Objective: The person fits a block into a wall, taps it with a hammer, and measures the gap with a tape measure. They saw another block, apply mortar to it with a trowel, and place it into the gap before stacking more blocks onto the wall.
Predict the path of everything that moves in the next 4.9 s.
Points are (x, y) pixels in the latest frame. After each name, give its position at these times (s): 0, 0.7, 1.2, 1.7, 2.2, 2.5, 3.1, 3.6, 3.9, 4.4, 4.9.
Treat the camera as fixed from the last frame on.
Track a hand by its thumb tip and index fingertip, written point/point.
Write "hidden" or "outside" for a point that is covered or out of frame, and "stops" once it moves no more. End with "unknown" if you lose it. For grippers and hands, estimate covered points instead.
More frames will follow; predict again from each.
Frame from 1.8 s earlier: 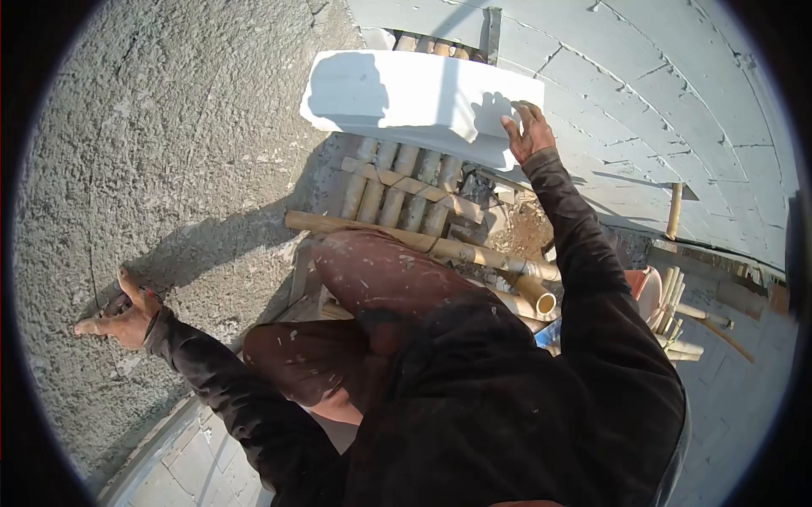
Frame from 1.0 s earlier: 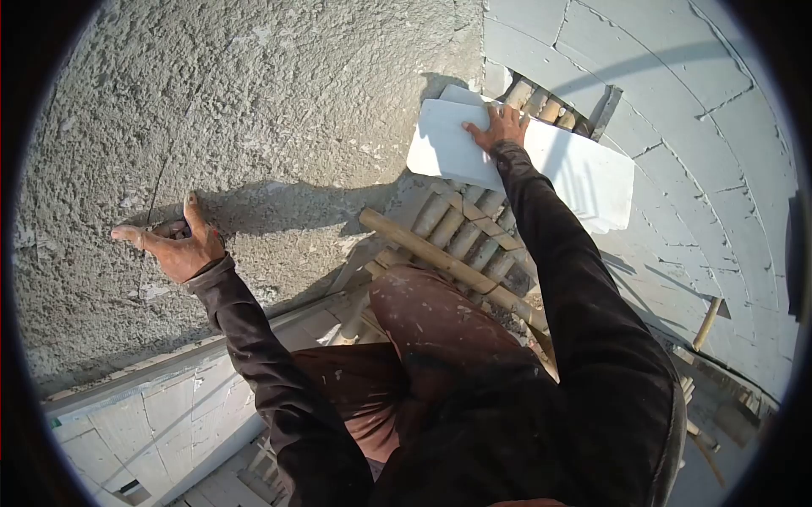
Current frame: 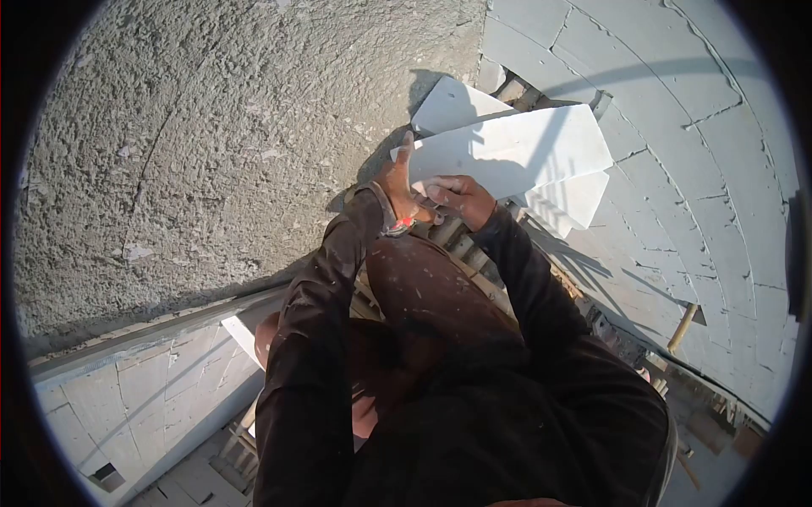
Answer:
red tape measure with yellow blade: (403, 223) (374, 197) (375, 178) (378, 176) (383, 172) (385, 171) (384, 178) (388, 172) (387, 169) (386, 172) (388, 177)
left hand: (428, 202)/(401, 131) (398, 177)/(397, 178) (387, 169)/(381, 175) (387, 166)/(386, 173) (391, 164)/(394, 163) (394, 163)/(393, 162) (394, 164)/(393, 164) (396, 163)/(395, 164) (394, 164)/(394, 163) (395, 165)/(394, 166) (396, 172)/(395, 175)
right hand: (436, 185)/(425, 183) (468, 135)/(467, 139) (477, 131)/(476, 131) (467, 126)/(469, 124) (480, 122)/(483, 120) (481, 122)/(484, 121) (488, 118)/(489, 117) (490, 117)/(492, 116) (492, 118)/(500, 117) (495, 120)/(499, 122) (503, 128)/(503, 132)

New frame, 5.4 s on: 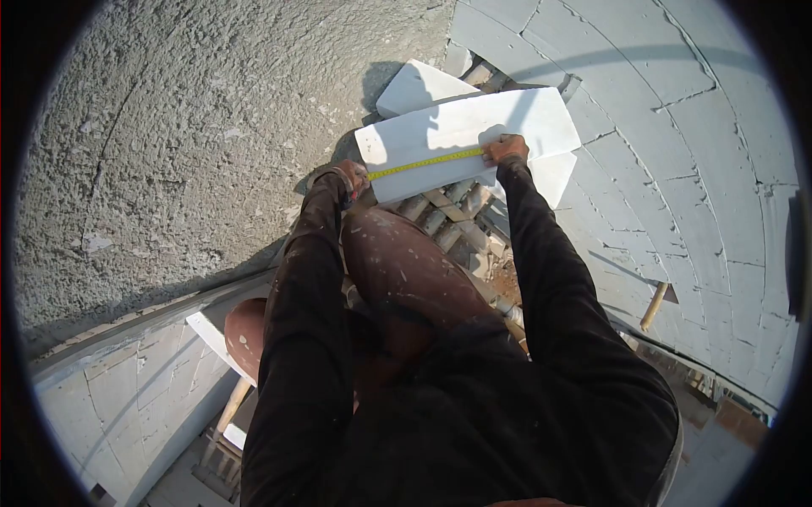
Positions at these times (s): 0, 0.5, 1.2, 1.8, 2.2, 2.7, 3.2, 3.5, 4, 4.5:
red tape measure with yellow blade: (358, 181) (425, 186) (604, 297) hidden hidden hidden hidden hidden hidden hidden
hand saw with orange handle: hidden hidden (529, 374) (529, 374) (528, 374) (546, 362) (602, 294) (619, 196) (568, 173) (530, 163)
left hand: (361, 178)/(365, 179) (446, 188)/(424, 178) (396, 132)/(358, 120) (384, 152)/(376, 157) (385, 152)/(375, 154) (391, 155)/(368, 153) (387, 152)/(361, 148) (491, 167)/(472, 136) (530, 217)/(529, 208) (512, 172)/(504, 175)
right hand: (486, 141)/(487, 144) (487, 176)/(481, 181) (597, 292)/(604, 297) (620, 373)/(626, 382) (541, 354)/(543, 351) (555, 345)/(558, 351) (613, 288)/(613, 271) (633, 197)/(638, 181) (601, 147)/(605, 123) (566, 236)/(558, 231)

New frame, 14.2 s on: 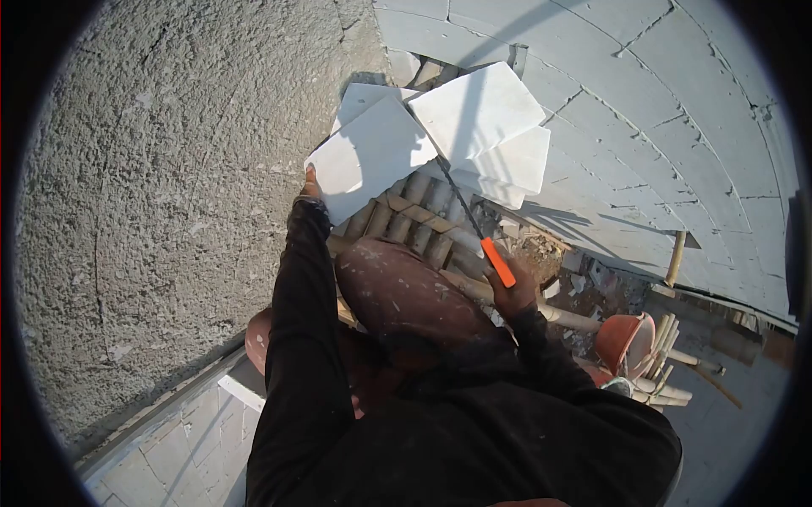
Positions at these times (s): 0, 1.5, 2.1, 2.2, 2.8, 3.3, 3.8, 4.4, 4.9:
white aerated concrete block: (370, 157) (361, 116) (375, 109) (370, 111) (368, 112) (373, 111) (366, 108) (349, 120) (299, 167)
hand saw with orange handle: (472, 222) (475, 107) stops
red mortar bucket: (606, 383) (606, 383) (606, 383) (602, 401) (593, 405) (572, 414) (573, 411) (579, 318) (451, 290)
metal trowel: hidden hidden hidden hidden (562, 436) (536, 438) (543, 445) (581, 407) (469, 356)
left hand: (306, 161)/(333, 156) (361, 127)/(304, 118) (363, 116)/(305, 99) (364, 115)/(304, 98) (362, 116)/(306, 101) (364, 115)/(306, 97) (364, 111)/(314, 90) (352, 132)/(304, 114) (302, 192)/(253, 172)
right hand: (493, 276)/(500, 254) (472, 255)/(477, 235) (644, 363)/(663, 370) (648, 390)/(652, 407) (621, 410)/(624, 416) (612, 429)/(606, 433) (616, 427)/(612, 427) (642, 349)/(628, 343) (502, 258)/(487, 265)

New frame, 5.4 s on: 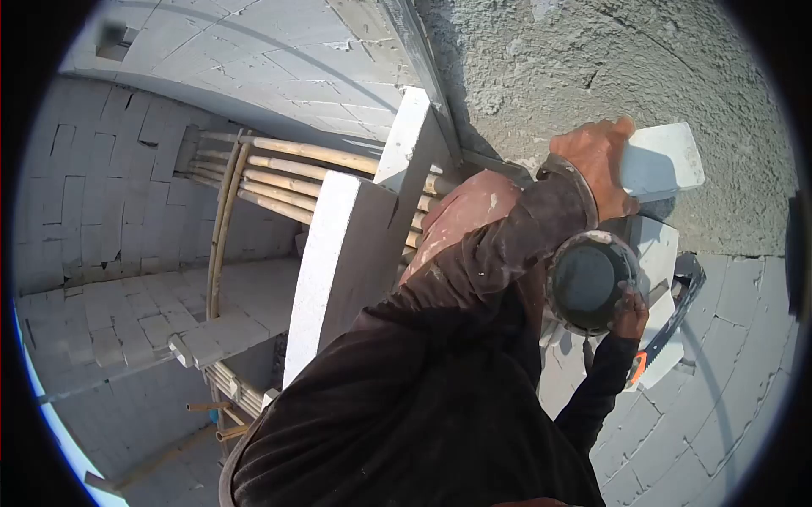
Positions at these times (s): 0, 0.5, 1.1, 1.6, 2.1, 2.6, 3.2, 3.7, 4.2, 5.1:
white aerated concrete block: (657, 162) (618, 140) (615, 165) (616, 174) (616, 179) (649, 217) (671, 205) (669, 183) (667, 168) (649, 163)
red mortar bucket: (593, 281) (594, 264) stops
metal trowel: hidden hidden (594, 303) (604, 275) (594, 274) (678, 198) (696, 245) (600, 274) (675, 267) (583, 266)
left hand: (629, 201)/(622, 136) (601, 174)/(579, 108) (605, 188)/(588, 126) (605, 194)/(588, 132) (605, 194)/(591, 136) (621, 228)/(632, 171) (638, 226)/(643, 157) (636, 214)/(632, 135) (629, 204)/(622, 121) (629, 194)/(603, 102)
right hand: (627, 285)/(619, 282) (621, 258)/(618, 254) (584, 319)/(597, 314) (603, 292)/(614, 289) (602, 311)/(603, 304) (677, 290)/(695, 272) (677, 313)/(697, 304) (605, 300)/(608, 300) (654, 317)/(663, 307) (590, 285)/(597, 283)

